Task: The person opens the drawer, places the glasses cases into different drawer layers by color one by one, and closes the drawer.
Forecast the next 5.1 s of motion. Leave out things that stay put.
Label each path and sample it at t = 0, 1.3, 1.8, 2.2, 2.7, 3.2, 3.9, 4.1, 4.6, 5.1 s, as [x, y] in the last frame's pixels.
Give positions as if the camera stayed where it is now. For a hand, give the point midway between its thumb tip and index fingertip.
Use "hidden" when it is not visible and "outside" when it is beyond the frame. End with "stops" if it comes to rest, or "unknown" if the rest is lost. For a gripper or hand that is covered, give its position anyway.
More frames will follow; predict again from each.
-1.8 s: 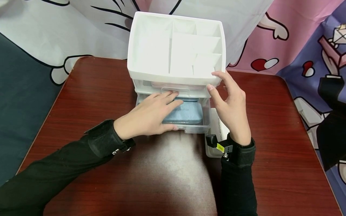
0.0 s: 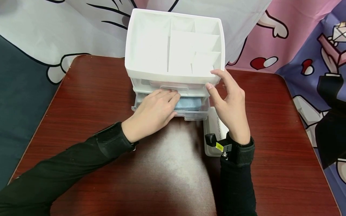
clear plastic drawer: hidden [175, 109] [175, 109] [175, 109] [175, 109] [175, 109] [170, 109] [169, 109] [169, 111] [169, 115]
left hand: [172, 106] [170, 97] [170, 95] [170, 96] [173, 104] [172, 118] [169, 111] [169, 111] [170, 117] [170, 126]

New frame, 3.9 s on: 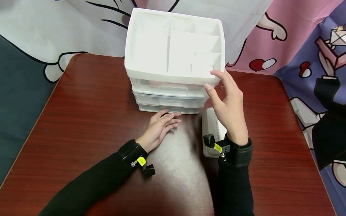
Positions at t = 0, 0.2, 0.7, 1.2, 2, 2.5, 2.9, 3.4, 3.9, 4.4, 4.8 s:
clear plastic drawer: [170, 110] [170, 110] [169, 112] [169, 116] [168, 122] [168, 124] stops
left hand: [168, 112] [168, 112] [169, 117] [169, 127] [168, 138] [167, 142] [167, 146] [169, 149] [172, 141] [142, 85] [128, 51]

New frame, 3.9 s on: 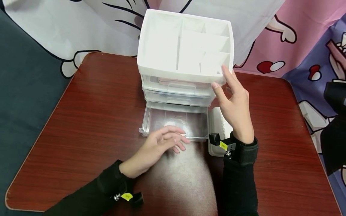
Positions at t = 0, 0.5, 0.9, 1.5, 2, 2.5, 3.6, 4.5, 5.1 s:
left hand: [179, 136] [154, 81] [142, 49] [146, 70] stops
right hand: [214, 75] [214, 75] [214, 75] [213, 76] [212, 77] [214, 100] [212, 130] [213, 128] [219, 129]

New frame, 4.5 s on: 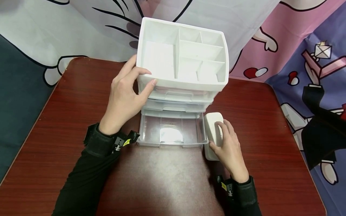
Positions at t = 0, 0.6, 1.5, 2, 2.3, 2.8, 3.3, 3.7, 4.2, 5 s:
white glasses case: [217, 134] [219, 132] [201, 128] [189, 129] [186, 129] [183, 129] [180, 127] [178, 126] [178, 126] [176, 125]
right hand: [210, 133] [215, 134] [200, 133] [186, 131] [183, 130] [178, 129] [176, 127] [173, 126] [171, 126] [169, 129]

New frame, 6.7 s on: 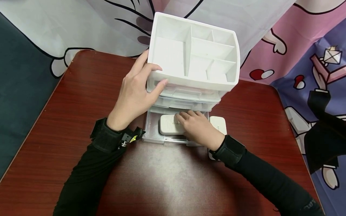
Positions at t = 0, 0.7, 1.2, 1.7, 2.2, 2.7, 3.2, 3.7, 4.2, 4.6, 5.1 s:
white glasses case: [182, 125] [181, 123] [181, 121] [181, 120] [181, 120] [181, 118] [182, 117] [182, 115] [182, 114] stops
right hand: [177, 125] [178, 122] [179, 119] [171, 133] [173, 136] [171, 134] [172, 135] [170, 131] [169, 127] [169, 125] [168, 124]

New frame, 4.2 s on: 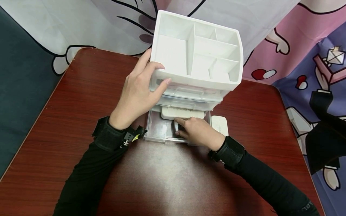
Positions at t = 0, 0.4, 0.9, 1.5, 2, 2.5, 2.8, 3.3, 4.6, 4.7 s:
right hand: [171, 126] [170, 124] [170, 123] [171, 124] [179, 123] [195, 122] [200, 125] [208, 131] [211, 134] [212, 134]

